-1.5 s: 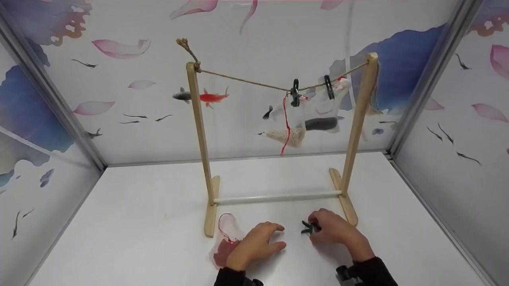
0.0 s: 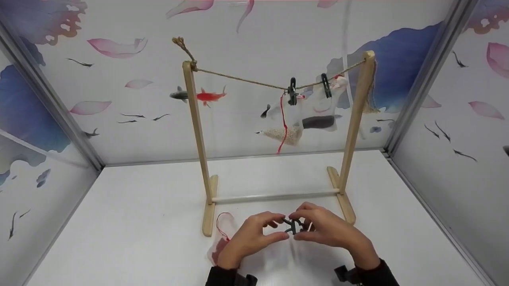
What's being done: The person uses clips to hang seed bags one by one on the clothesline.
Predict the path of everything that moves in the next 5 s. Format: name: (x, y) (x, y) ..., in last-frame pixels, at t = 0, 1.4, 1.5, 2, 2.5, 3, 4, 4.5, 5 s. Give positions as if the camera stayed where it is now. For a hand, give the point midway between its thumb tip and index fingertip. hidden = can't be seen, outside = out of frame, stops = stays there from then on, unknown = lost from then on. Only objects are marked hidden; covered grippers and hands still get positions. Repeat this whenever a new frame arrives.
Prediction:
dark green clip: (294, 226) (286, 221) (285, 221) (270, 215) (231, 209) (222, 214) (217, 208) (209, 195) (207, 163)
mesh bag of red seeds: (220, 245) (220, 245) (220, 245) (220, 245) (220, 245) (229, 248) (234, 246) (241, 232) (240, 194)
left hand: (290, 226) (284, 222) (283, 222) (267, 215) (228, 211) (218, 216) (215, 209) (205, 199) (202, 167)
right hand: (295, 229) (290, 225) (289, 225) (286, 220) (251, 226) (239, 230) (244, 229) (245, 218) (248, 185)

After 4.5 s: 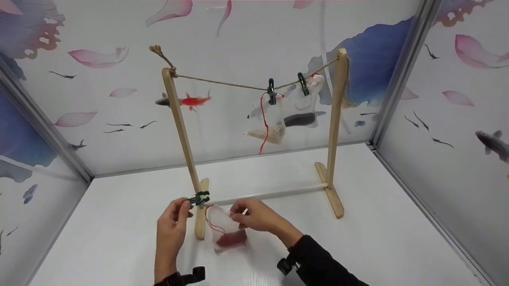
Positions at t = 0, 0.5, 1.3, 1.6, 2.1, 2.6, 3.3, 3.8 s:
dark green clip: (199, 199) (194, 166) (202, 106) (201, 86) (205, 78) (214, 87) stops
mesh bag of red seeds: (227, 230) (224, 194) (214, 129) (217, 121) (218, 117) (220, 117) (224, 123) (225, 128)
left hand: (195, 202) (189, 171) (195, 108) (195, 89) (200, 79) (211, 87) (217, 94) (220, 122)
right hand: (236, 219) (236, 185) (234, 124) (236, 114) (235, 106) (237, 102) (235, 113) (241, 131)

